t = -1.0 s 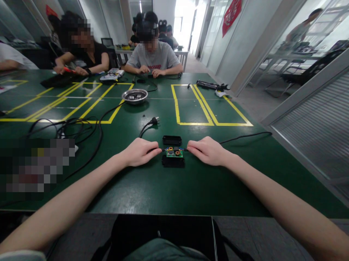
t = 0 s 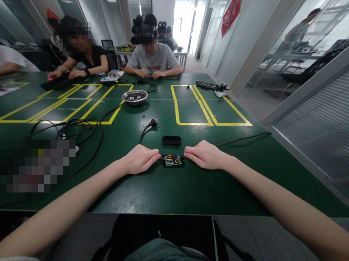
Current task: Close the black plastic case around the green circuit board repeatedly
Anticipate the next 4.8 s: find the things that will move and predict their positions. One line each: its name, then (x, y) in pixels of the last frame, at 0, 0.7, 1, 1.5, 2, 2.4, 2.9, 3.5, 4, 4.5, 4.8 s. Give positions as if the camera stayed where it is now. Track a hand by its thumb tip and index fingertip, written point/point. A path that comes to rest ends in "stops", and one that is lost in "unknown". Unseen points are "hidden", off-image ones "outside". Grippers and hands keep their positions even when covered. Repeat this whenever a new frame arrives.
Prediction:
green circuit board with power cord: (173, 160) (173, 162) (172, 155) (173, 155) (172, 153) (173, 153) (172, 151) (174, 154) stops
black plastic case base: (173, 163) (173, 164) (173, 157) (174, 158) (173, 156) (173, 156) (173, 154) (174, 157) stops
left hand: (160, 156)/(151, 163) (160, 157)/(152, 163) (161, 152)/(153, 159) (162, 154)/(158, 158) (162, 156)/(163, 155) (162, 154)/(161, 158) (161, 155)/(163, 156) (163, 162)/(168, 144) (165, 161)/(170, 137) stops
right hand: (183, 155)/(188, 159) (183, 157)/(189, 161) (182, 152)/(188, 156) (183, 156)/(187, 157) (189, 155)/(185, 155) (188, 154)/(184, 156) (188, 154)/(183, 156) (181, 148)/(176, 143) (183, 148)/(179, 145) (182, 149)/(178, 144) (183, 151)/(182, 148)

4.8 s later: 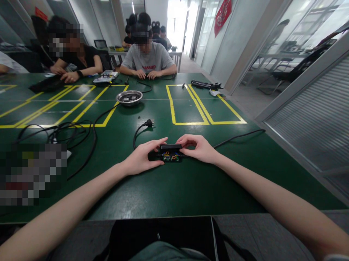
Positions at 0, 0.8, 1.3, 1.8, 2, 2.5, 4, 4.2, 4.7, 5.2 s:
black plastic case base: (171, 159) (171, 159) (172, 158) (171, 159) (172, 158) (171, 159) (167, 159) (169, 159) (164, 159) (229, 110)
black plastic case lid: (171, 147) (171, 153) (172, 153) (171, 154) (172, 154) (171, 155) (167, 155) (169, 155) (164, 155) (230, 106)
left hand: (162, 163)/(168, 139) (163, 162)/(166, 151) (164, 159)/(165, 150) (165, 161)/(162, 154) (166, 160)/(161, 157) (167, 161)/(161, 157) (171, 161)/(163, 156) (170, 162)/(161, 158) (169, 161)/(166, 151) (162, 156)/(166, 145)
right hand: (180, 152)/(178, 149) (182, 163)/(182, 155) (181, 160)/(173, 151) (179, 157)/(170, 152) (177, 158)/(170, 152) (173, 163)/(171, 154) (174, 160)/(167, 152) (172, 162)/(171, 153) (172, 162)/(164, 152) (227, 110)/(227, 103)

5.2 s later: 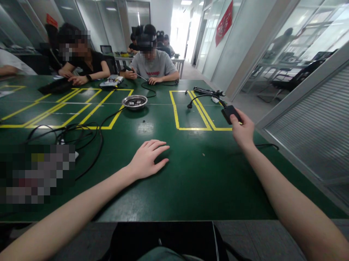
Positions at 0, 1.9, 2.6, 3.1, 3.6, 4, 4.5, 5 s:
green circuit board with power cord: hidden hidden (234, 125) (235, 124) (223, 128) (177, 167) stops
black plastic case base: (231, 117) hidden (234, 128) (233, 127) (220, 131) (178, 182) stops
black plastic case lid: (232, 113) hidden (238, 126) (227, 125) (216, 129) (173, 160) (173, 160) (169, 156)
left hand: (166, 159)/(170, 149) (165, 164)/(168, 158) (165, 165)/(168, 159) (165, 165)/(168, 159) (165, 165)/(168, 159) (171, 172)/(175, 161) (174, 182)/(173, 165) (173, 181)/(173, 155)

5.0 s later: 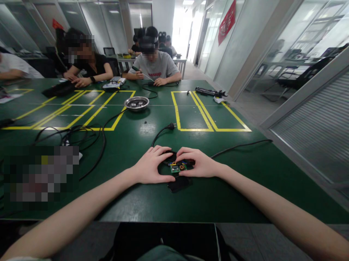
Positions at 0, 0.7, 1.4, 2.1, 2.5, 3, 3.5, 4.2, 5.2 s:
green circuit board with power cord: (178, 167) (176, 164) (175, 162) (174, 160) (174, 159) (174, 157) (174, 156) (175, 158) (176, 172)
black plastic case base: (179, 184) (179, 184) (176, 176) (173, 169) (174, 169) (176, 169) (176, 169) (178, 172) (177, 174)
black plastic case lid: (171, 157) (172, 149) stops
left hand: (174, 182)/(174, 157) (168, 167)/(169, 153) (166, 162)/(167, 157) (165, 158)/(168, 154) (166, 158)/(169, 155) (165, 156)/(166, 155) (164, 156)/(165, 155) (168, 168)/(166, 158) (162, 171)/(163, 172)
right hand: (179, 175)/(175, 166) (178, 169)/(173, 160) (179, 168)/(173, 157) (181, 166)/(174, 157) (180, 165)/(173, 157) (188, 161)/(181, 154) (189, 156)/(187, 157) (191, 156)/(187, 157) (191, 169)/(193, 172)

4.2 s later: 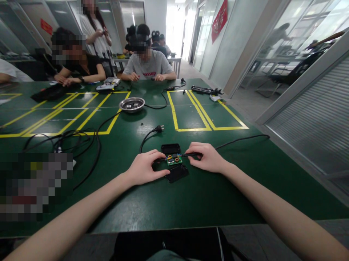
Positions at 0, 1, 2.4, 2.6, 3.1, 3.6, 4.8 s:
green circuit board with power cord: (174, 159) (175, 174) (173, 164) (173, 165) (173, 165) (173, 165) hidden
black plastic case base: (177, 173) (176, 176) (174, 167) (173, 168) stops
black plastic case lid: (171, 149) (171, 149) (171, 149) (170, 149) (176, 157) (174, 156) (174, 165)
left hand: (167, 170)/(165, 160) (160, 174)/(161, 175) (161, 165)/(163, 168) (167, 170)/(164, 161) (169, 172)/(167, 159) (168, 173)/(169, 154) (170, 174)/(166, 166)
right hand: (190, 157)/(186, 158) (190, 170)/(192, 173) (182, 160)/(182, 160) (179, 159)/(172, 151) (180, 154)/(177, 151) (180, 157)/(175, 157) (178, 173)/(171, 164)

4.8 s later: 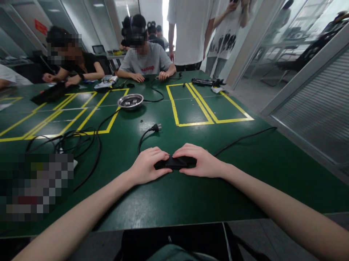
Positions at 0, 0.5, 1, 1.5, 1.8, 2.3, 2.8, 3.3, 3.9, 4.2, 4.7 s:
black plastic case base: (175, 166) (176, 165) (176, 163) (176, 163) (177, 160) (175, 161) (173, 161) (175, 158) (178, 152) (232, 107) (233, 115)
black plastic case lid: (175, 161) (176, 160) (176, 159) (176, 159) (177, 156) (175, 157) (173, 156) (175, 154) (178, 148) (233, 102) (233, 111)
left hand: (172, 170)/(168, 163) (174, 170)/(172, 159) (172, 165)/(170, 161) (174, 165)/(170, 159) (180, 182)/(175, 154) (175, 164)/(174, 152) (173, 161)/(174, 154) (171, 160)/(169, 155) (170, 157)/(171, 143) (170, 159)/(174, 146) (170, 161)/(174, 153)
right hand: (180, 169)/(172, 160) (182, 166)/(170, 157) (178, 164)/(170, 156) (176, 166)/(171, 157) (178, 162)/(172, 153) (178, 161)/(172, 153) (178, 162)/(170, 151) (175, 162)/(173, 154) (180, 155)/(171, 142) (226, 106)/(229, 99) (228, 116)/(231, 108)

